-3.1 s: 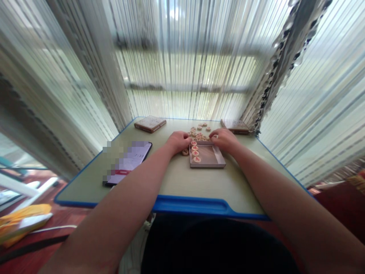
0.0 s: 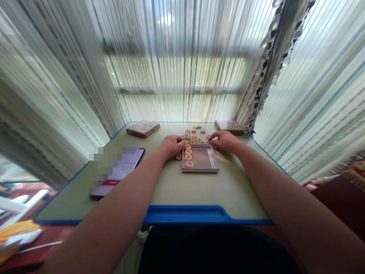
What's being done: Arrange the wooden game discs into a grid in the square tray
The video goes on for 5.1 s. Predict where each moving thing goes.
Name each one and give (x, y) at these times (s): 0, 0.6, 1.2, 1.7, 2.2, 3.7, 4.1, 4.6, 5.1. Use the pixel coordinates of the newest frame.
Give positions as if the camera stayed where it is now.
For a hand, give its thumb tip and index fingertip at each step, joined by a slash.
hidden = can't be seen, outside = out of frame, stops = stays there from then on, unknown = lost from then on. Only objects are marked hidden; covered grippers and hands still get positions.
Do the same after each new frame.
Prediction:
round wooden disc with red character: (209, 142) (195, 150) stops
right hand: (209, 142)/(209, 142) (196, 151)/(197, 151) (196, 151)/(196, 150) (195, 151)/(195, 151) (195, 151)/(195, 151) (212, 137)/(209, 137) stops

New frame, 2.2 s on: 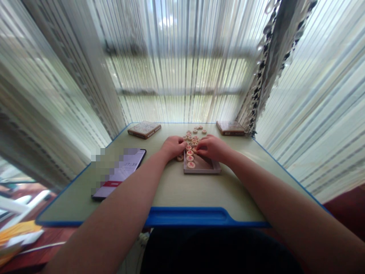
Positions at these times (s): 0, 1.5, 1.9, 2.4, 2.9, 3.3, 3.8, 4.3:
right hand: (197, 152)/(197, 152) (213, 138)/(210, 138) (211, 140)/(212, 140) (211, 140)/(211, 138) (211, 138)/(211, 138) (199, 140)/(196, 139) (203, 137)/(203, 141) (209, 140)/(207, 141)

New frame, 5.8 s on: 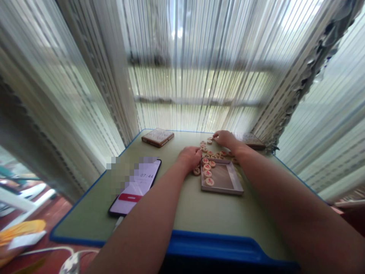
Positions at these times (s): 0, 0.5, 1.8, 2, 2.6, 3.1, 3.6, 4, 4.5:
round wooden disc with red character: (214, 138) (218, 150) (212, 162) (212, 164) (211, 165) (212, 165) (212, 165) (212, 165) hidden
round wooden disc with red character: hidden hidden hidden hidden hidden hidden (202, 144) (202, 144) (217, 167)
right hand: (214, 140)/(212, 138) (218, 151)/(216, 148) (215, 165)/(214, 161) (213, 165)/(212, 162) (212, 166)/(212, 162) (218, 158)/(214, 155) (201, 146)/(205, 146) (202, 144)/(207, 143) (219, 170)/(220, 167)

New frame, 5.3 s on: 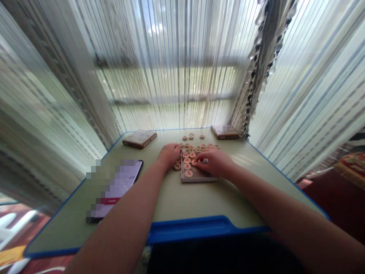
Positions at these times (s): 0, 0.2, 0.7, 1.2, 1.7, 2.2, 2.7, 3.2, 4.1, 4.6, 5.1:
right hand: (196, 164)/(196, 163) (195, 165)/(196, 163) (200, 167)/(198, 165) (197, 169)/(198, 166) (196, 167)/(196, 165) (194, 166)/(195, 164) (200, 154)/(200, 154) (211, 147)/(205, 146) (199, 159)/(200, 157) (194, 167)/(196, 164) (195, 165)/(196, 162)

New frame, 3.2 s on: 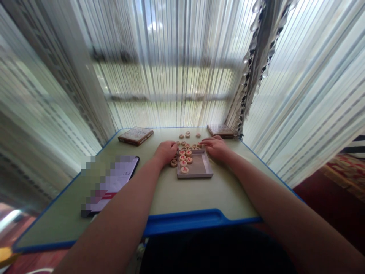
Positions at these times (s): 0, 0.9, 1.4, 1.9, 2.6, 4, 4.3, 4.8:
right hand: (207, 145)/(201, 144) (195, 156)/(196, 154) (190, 163)/(192, 160) (191, 161)/(192, 159) (191, 161)/(192, 158) (190, 162)/(192, 159) (199, 147)/(199, 148) (209, 144)/(209, 142)

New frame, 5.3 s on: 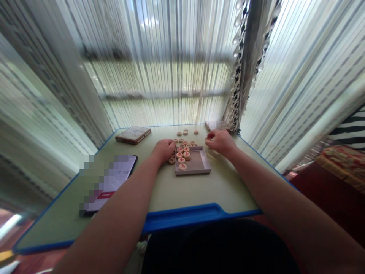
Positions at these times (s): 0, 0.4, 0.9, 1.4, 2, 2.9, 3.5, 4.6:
round wooden disc with red character: (208, 140) (198, 157) (193, 164) (189, 163) (188, 162) hidden hidden (188, 163)
left hand: (174, 143)/(175, 148) (174, 143)/(175, 148) (173, 143)/(175, 148) (173, 144)/(175, 149) (174, 144)/(175, 148) (174, 144)/(175, 148) (174, 144)/(175, 148) (169, 139)/(173, 135)
right hand: (206, 140)/(207, 138) (198, 161)/(197, 157) (196, 167)/(195, 162) (193, 165)/(193, 162) (190, 165)/(191, 162) (185, 162)/(183, 162) (185, 163)/(183, 162) (204, 140)/(201, 134)

